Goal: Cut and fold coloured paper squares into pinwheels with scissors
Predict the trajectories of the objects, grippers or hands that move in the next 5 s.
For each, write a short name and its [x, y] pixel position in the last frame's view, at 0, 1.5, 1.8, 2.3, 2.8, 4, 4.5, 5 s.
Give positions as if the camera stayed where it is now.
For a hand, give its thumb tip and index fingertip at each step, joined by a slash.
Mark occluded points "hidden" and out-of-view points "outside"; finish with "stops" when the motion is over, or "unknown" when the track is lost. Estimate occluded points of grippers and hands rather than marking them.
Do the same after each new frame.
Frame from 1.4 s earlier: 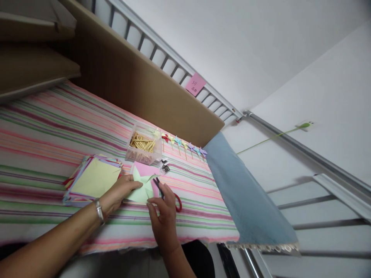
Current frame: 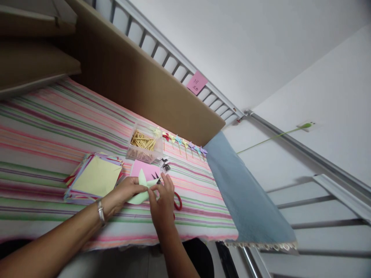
light green paper pinwheel: [144, 189] [148, 242] [160, 249] [190, 249] [180, 251] [124, 190] [136, 154] [135, 165]
left hand: [150, 188]/[150, 190] [151, 242]/[148, 241] [167, 250]/[163, 246] [200, 255]/[195, 247] [188, 256]/[183, 247] [124, 192]/[121, 187] [138, 157]/[133, 160] [137, 165]/[136, 166]
right hand: [153, 191]/[151, 192] [153, 249]/[153, 241] [163, 253]/[160, 248] [192, 253]/[189, 252] [184, 257]/[180, 255] [152, 215]/[150, 216] [150, 209]/[148, 212] [171, 173]/[168, 172]

